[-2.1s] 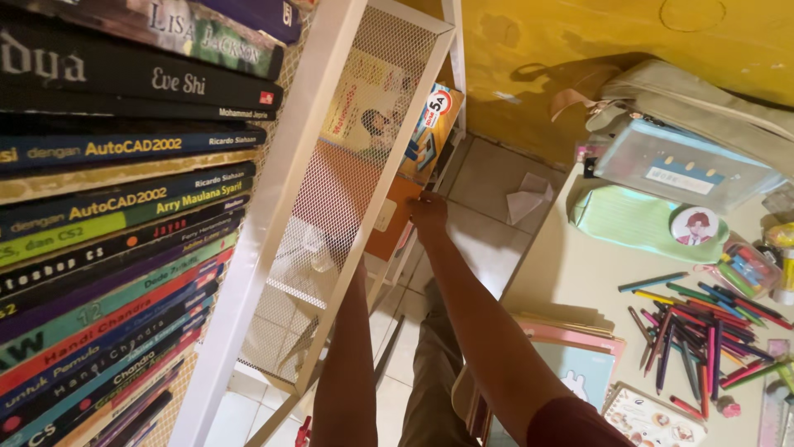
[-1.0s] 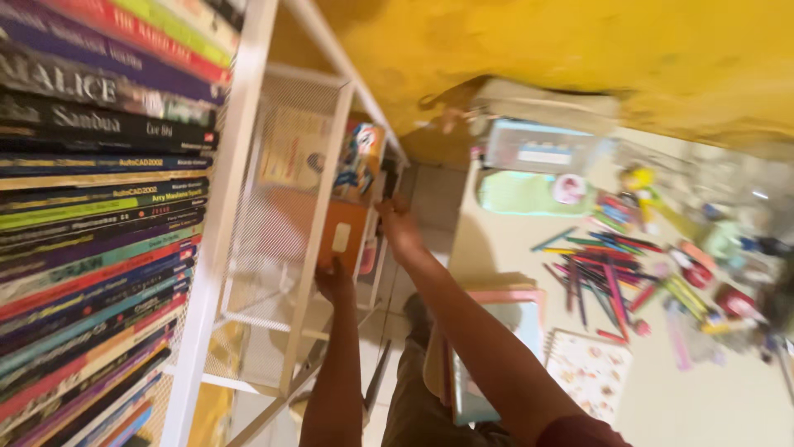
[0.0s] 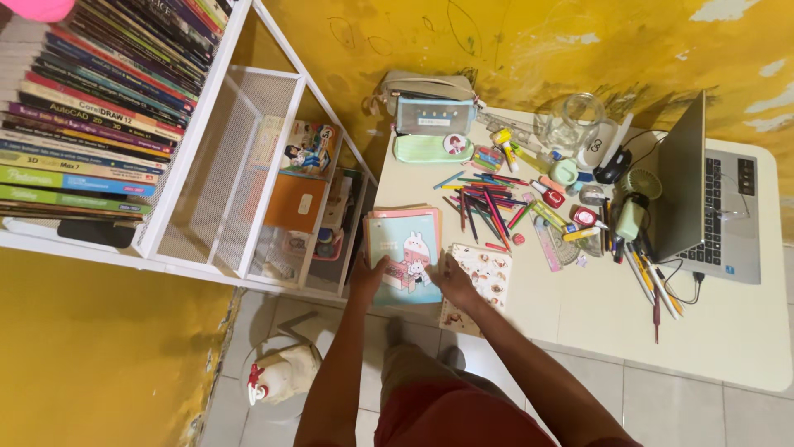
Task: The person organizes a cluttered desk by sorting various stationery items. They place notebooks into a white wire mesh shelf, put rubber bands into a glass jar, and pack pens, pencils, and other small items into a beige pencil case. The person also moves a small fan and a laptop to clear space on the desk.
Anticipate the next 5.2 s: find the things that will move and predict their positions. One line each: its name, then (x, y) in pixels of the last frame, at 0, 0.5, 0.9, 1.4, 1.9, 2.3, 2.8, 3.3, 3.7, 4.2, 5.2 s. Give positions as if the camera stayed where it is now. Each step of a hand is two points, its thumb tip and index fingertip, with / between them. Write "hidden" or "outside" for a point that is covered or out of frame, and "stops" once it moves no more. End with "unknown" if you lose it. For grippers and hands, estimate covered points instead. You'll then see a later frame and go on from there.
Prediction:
stack of notebooks with blue bunny cover: (404, 256) (400, 256) (400, 248) (409, 265) (525, 311) (609, 327) (616, 333) (613, 328) (618, 324) (635, 336) (616, 324)
left hand: (388, 257)/(368, 251) (389, 253)/(375, 256) (388, 251)/(393, 254) (392, 263)/(388, 251) (486, 308)/(473, 282) (561, 331)/(558, 303) (567, 338)/(555, 291) (568, 330)/(550, 281) (568, 328)/(557, 291) stops
right hand: (427, 272)/(449, 255) (414, 271)/(431, 255) (416, 265)/(427, 266) (421, 265)/(439, 253) (532, 315)/(530, 281) (598, 335)/(602, 312) (604, 343)/(623, 303) (604, 338)/(613, 304) (644, 353)/(683, 313) (561, 339)/(582, 295) (658, 344)/(633, 305)

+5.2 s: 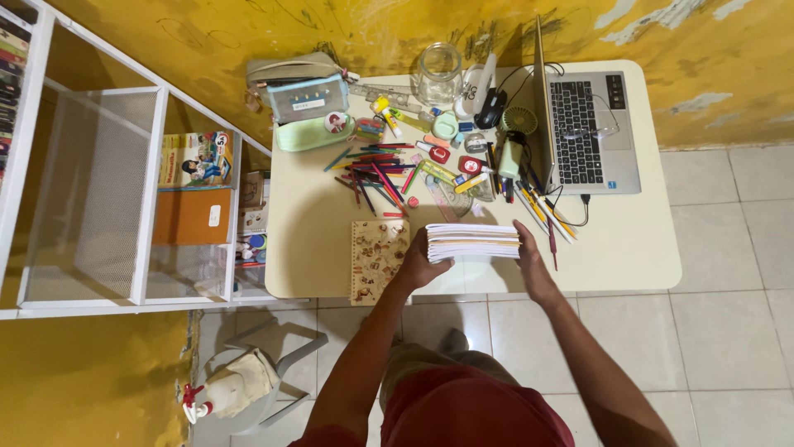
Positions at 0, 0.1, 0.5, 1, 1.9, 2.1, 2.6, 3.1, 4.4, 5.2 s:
stack of notebooks with blue bunny cover: (473, 242) (473, 240) (475, 242) (478, 242) (475, 230) (451, 219) (324, 242) (264, 251) (222, 219) (219, 216)
left hand: (452, 261)/(441, 232) (452, 260)/(442, 231) (453, 263)/(443, 233) (446, 267)/(438, 227) (439, 260)/(428, 235) (417, 254)/(407, 231) (283, 276)/(282, 257) (225, 280)/(237, 272) (213, 232)/(218, 236) (213, 232)/(220, 239)
right hand: (530, 252)/(514, 222) (511, 268)/(522, 223) (495, 258)/(503, 223) (498, 258)/(493, 244) (495, 250)/(491, 236) (471, 235)/(466, 210) (331, 234)/(324, 213) (258, 232)/(270, 228) unknown

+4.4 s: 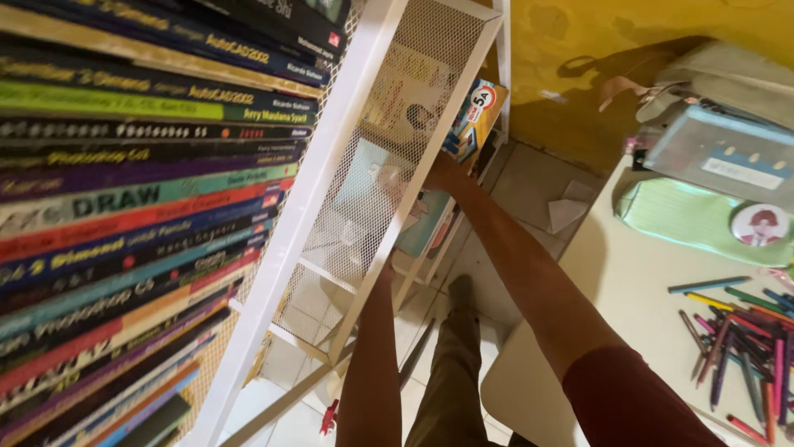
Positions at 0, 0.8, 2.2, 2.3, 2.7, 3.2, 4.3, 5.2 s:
stack of notebooks with blue bunny cover: (391, 196) (393, 198) (383, 190) (382, 182) (386, 187) stops
cream patterned spiral notebook: outside outside outside outside outside outside outside (577, 384)
left hand: (386, 229)/(382, 225) (385, 227)/(380, 227) (385, 218)/(379, 222) (389, 216)/(380, 219) (462, 282)/(440, 259) outside/(598, 409) outside (556, 445)/(555, 417)

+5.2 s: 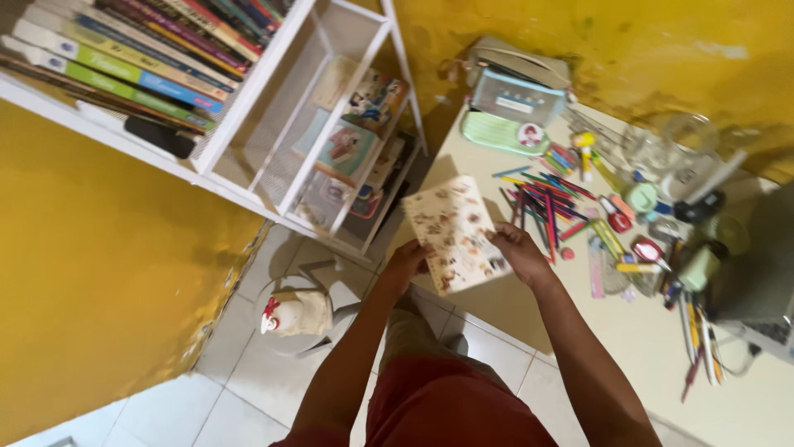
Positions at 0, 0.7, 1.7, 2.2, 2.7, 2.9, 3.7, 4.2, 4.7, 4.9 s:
cream patterned spiral notebook: (457, 233) (369, 162) (351, 148) (344, 145) (347, 154) stops
clear glass jar: (676, 145) (676, 145) (676, 145) (676, 145) (676, 145) (676, 145) (676, 145) (676, 145) (677, 162) (677, 164)
left hand: (430, 246)/(435, 242) (359, 196)/(369, 197) (357, 203)/(364, 206) (363, 209)/(367, 207) (433, 253)/(435, 233) (443, 275)/(446, 248) (461, 285)/(457, 260) (479, 269)/(483, 245) (479, 273)/(482, 246) (481, 276)/(482, 249)
right hand: (488, 233)/(485, 226) (383, 169)/(383, 174) (364, 154)/(376, 151) (360, 158)/(370, 155) (486, 263)/(490, 259) (542, 319)/(554, 307) (563, 343)/(571, 327) (609, 278)/(616, 272) (666, 193)/(679, 180) (668, 191)/(678, 184)

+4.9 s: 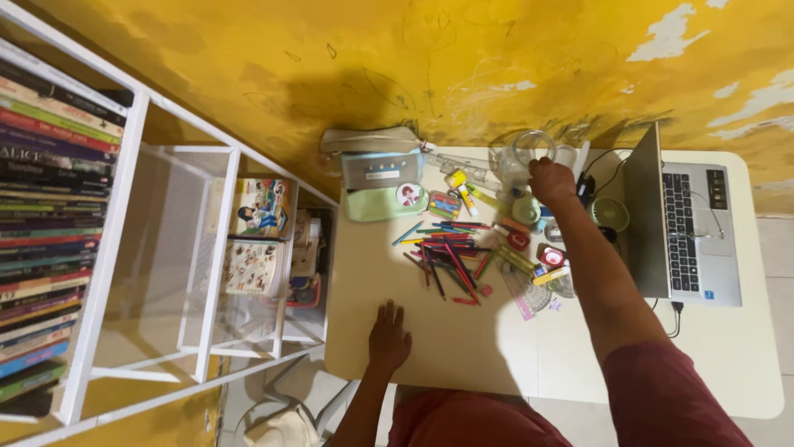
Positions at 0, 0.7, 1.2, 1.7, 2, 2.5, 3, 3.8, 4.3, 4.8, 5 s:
clear glass jar: (526, 156) (484, 250) (444, 352) (396, 331) (371, 297) (366, 279) (365, 278) (375, 280) stops
pink translucent ruler: (519, 296) (519, 296) (519, 296) (519, 296) (519, 296) (519, 296) (510, 292) (526, 289) (517, 302) (430, 278) (362, 268)
left hand: (408, 334)/(399, 307) (424, 308)/(414, 298) (429, 353)/(416, 329) (380, 333)/(375, 311) (355, 296)/(355, 275) (352, 277)/(356, 257) (348, 285)/(340, 272) (435, 328)/(435, 316) (487, 326)/(481, 305) (415, 277)/(417, 270) (352, 258)/(350, 253)
right hand: (529, 183)/(535, 173) (502, 281)/(496, 266) (466, 382)/(462, 377) (481, 362)/(474, 338) (493, 353)/(494, 335) (493, 342)/(497, 329) (516, 308)/(521, 311) (538, 313)/(543, 309) (539, 342)/(534, 341) (479, 332)/(474, 320) (473, 330)/(470, 320)

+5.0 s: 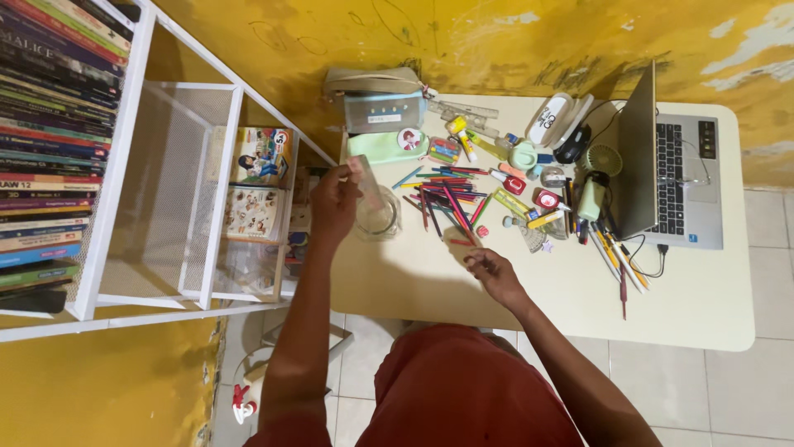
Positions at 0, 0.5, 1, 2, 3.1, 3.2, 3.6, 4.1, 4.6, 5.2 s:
pink translucent ruler: (367, 185) (371, 201) (369, 190) stops
yellow-green ruler: (512, 204) (512, 204) (512, 204) (492, 192) (376, 210) (380, 214) (372, 215) stops
clear plastic ruler: (469, 122) (469, 122) (469, 122) (469, 122) (469, 122) (469, 122) (469, 122) (464, 107) (452, 105) (467, 111)
left hand: (357, 178)/(355, 175) (365, 197)/(364, 191) (390, 219)/(387, 215) (416, 225)/(414, 218) (367, 195)/(373, 186) (371, 202)/(376, 194) (373, 207)/(370, 196) (378, 207)/(373, 205) stops
right hand: (471, 264)/(468, 256) (481, 282)/(480, 274) (505, 243)/(506, 242) (498, 198)/(494, 186) (455, 233)/(453, 224) (456, 235)/(455, 227) (466, 233)/(464, 226) (485, 130)/(489, 127) (478, 129)/(489, 123) (501, 132)/(502, 131)

